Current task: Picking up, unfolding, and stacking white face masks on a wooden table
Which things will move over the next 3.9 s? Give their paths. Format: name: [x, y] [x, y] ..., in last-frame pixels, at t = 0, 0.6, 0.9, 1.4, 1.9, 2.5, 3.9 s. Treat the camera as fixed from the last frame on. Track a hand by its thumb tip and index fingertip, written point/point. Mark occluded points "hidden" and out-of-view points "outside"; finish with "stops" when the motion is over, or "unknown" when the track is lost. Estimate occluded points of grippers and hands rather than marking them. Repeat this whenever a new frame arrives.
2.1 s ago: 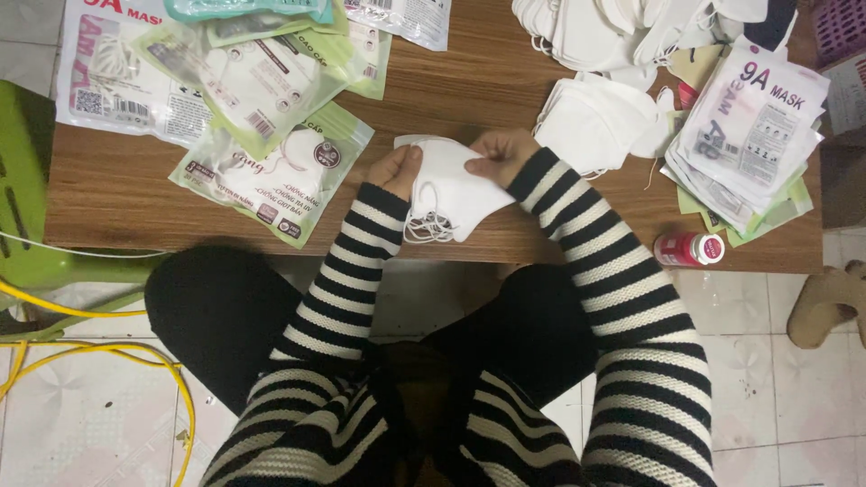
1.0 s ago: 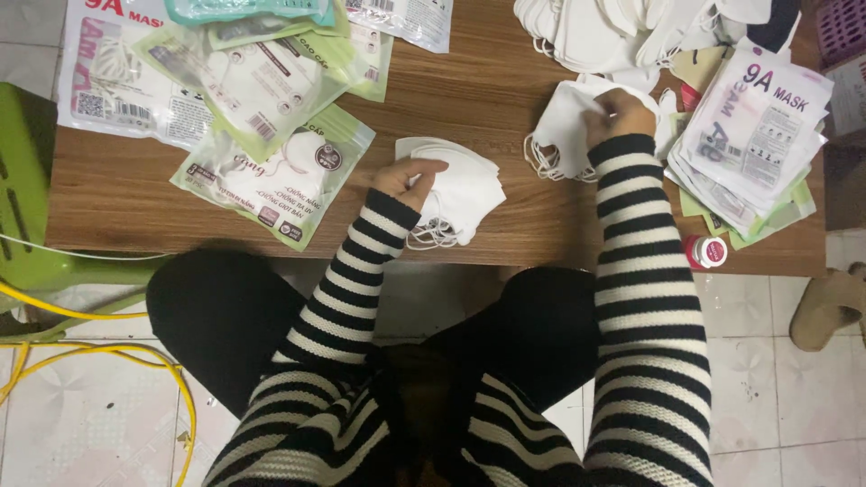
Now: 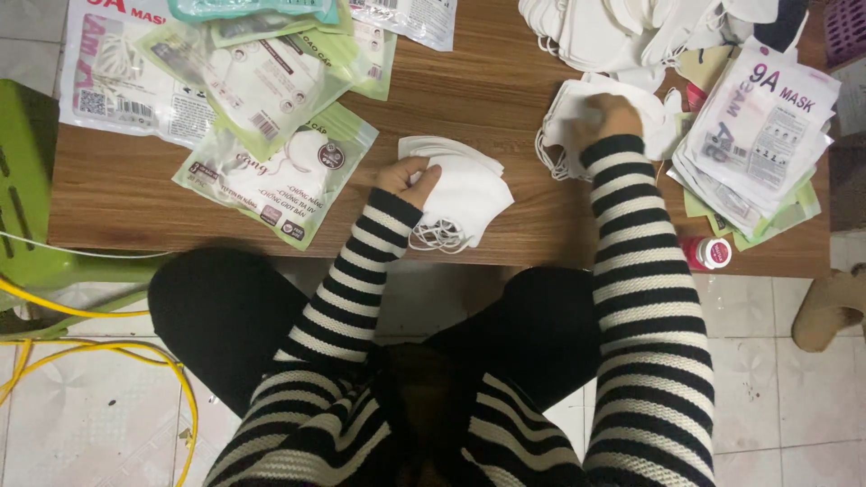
stack of white face masks: [452, 187] [453, 187] [454, 186] [441, 186] [453, 186] [450, 177] [389, 130]
white folded face mask: [579, 119] [575, 120] [547, 139] [461, 189] [464, 189] [455, 163] hidden
white folded face mask: hidden hidden hidden [590, 118] [590, 118] [570, 119] [445, 187]
left hand: [439, 167]/[438, 167] [436, 166]/[431, 163] [438, 165]/[432, 164] [428, 153]/[435, 168] [440, 161]/[438, 157] [418, 146]/[418, 137] [331, 106]/[348, 97]
right hand: [570, 123]/[584, 106] [590, 122]/[606, 112] [547, 141]/[559, 119] [466, 193]/[472, 172] [570, 126]/[579, 97] [597, 106]/[605, 100] [434, 211]/[449, 132]

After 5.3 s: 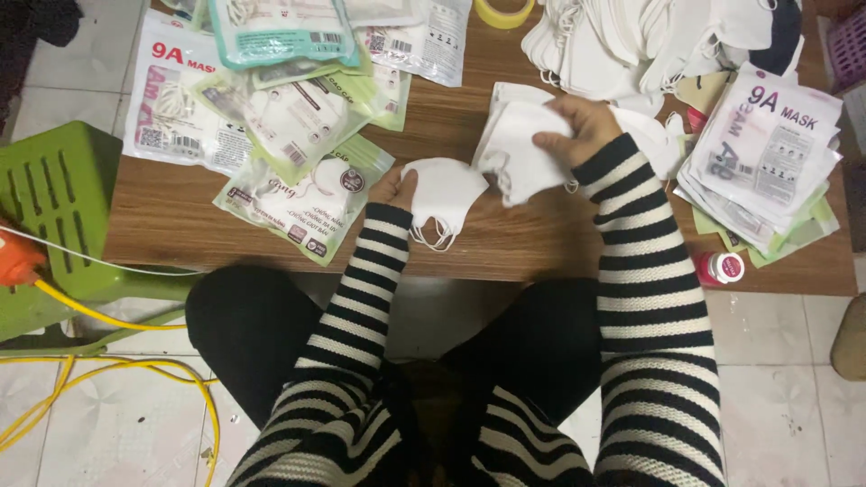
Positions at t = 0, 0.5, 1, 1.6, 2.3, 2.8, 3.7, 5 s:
stack of white face masks: [525, 142] [509, 121] stops
white folded face mask: hidden hidden [526, 113] [470, 181] [451, 191] [456, 192] hidden hidden
left hand: [411, 174]/[414, 169] [411, 166]/[416, 164] [418, 165]/[424, 164] [419, 170]/[420, 164] [421, 178]/[410, 145] [439, 206]/[436, 163] [432, 203]/[437, 168] [424, 181]/[425, 176]
right hand: [539, 138]/[538, 113] [468, 173]/[467, 158] [462, 170]/[464, 156] [477, 155]/[478, 150] [530, 139]/[540, 113] [537, 150]/[563, 100] [575, 126]/[569, 121] [528, 153]/[555, 109]

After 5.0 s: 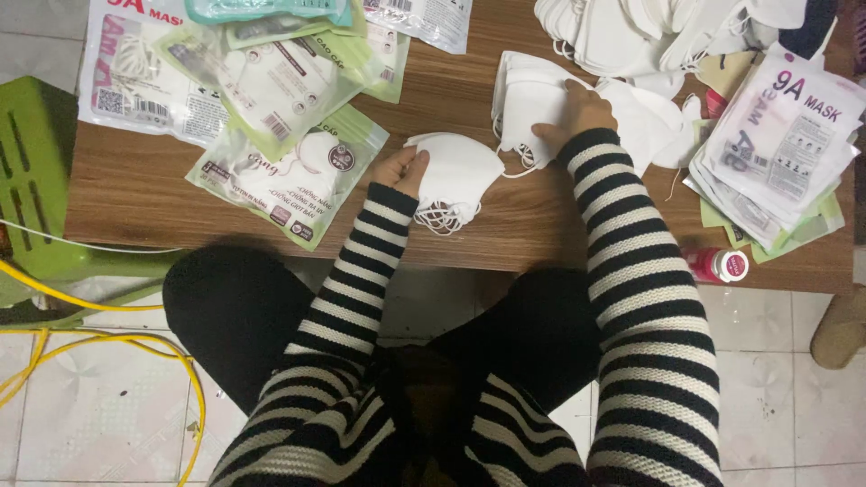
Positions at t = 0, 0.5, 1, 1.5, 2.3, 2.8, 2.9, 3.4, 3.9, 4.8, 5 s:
small stack of white face masks: [455, 173] [454, 173] [448, 176] [456, 176] [455, 178] [457, 175] [454, 175] [449, 178] [460, 178] [461, 176] [453, 192]
white folded face mask: [534, 111] [527, 102] [460, 168] [461, 170] [459, 172] [461, 169] [455, 170] hidden hidden hidden hidden
white folded face mask: hidden hidden [537, 95] [537, 95] [538, 99] [535, 97] [525, 105] [460, 174] [465, 174] [467, 173] hidden
white folded face mask: hidden hidden hidden hidden hidden hidden hidden [542, 97] [542, 97] [532, 100] [485, 141]
left hand: [425, 157]/[427, 151] [425, 156]/[427, 151] [422, 149]/[427, 152] [424, 154]/[429, 150] [426, 160]/[428, 152] [427, 165]/[423, 139] [426, 165]/[416, 122] [418, 147]/[430, 140] [429, 153]/[432, 152] stops
right hand: [538, 130]/[571, 83] [559, 95]/[564, 89] [476, 149]/[485, 144] [530, 110]/[536, 101] [544, 124]/[576, 79] [579, 80]/[584, 74] [563, 89]/[569, 85] [482, 148]/[488, 143] [552, 108]/[586, 68] [572, 76]/[580, 71] [521, 111]/[524, 106]

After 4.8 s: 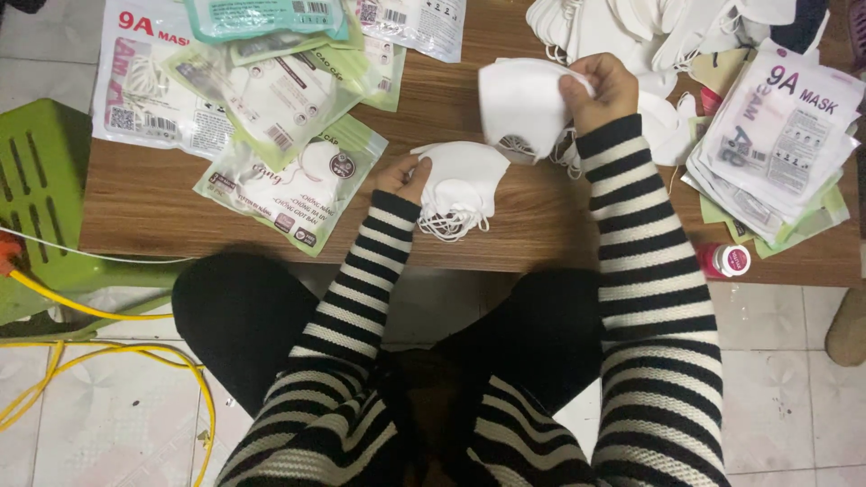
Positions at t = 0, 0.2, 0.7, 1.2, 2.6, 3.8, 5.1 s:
white folded face mask: [525, 106] [481, 147] [459, 175] [463, 178] hidden hidden hidden
white folded face mask: hidden hidden [540, 98] [535, 98] [465, 178] [470, 182] hidden
white folded face mask: hidden hidden hidden hidden [538, 98] [531, 96] [465, 175]
left hand: [427, 163]/[426, 160] [424, 160]/[428, 158] [430, 156]/[430, 154] [429, 169]/[430, 155] [432, 154]/[433, 150] [439, 179]/[444, 171] [429, 165]/[428, 153]
right hand: [564, 80]/[571, 75] [515, 116]/[518, 111] [484, 150]/[491, 145] [542, 116]/[576, 72] [490, 154]/[495, 147] [552, 108]/[573, 78] [496, 169]/[490, 132]

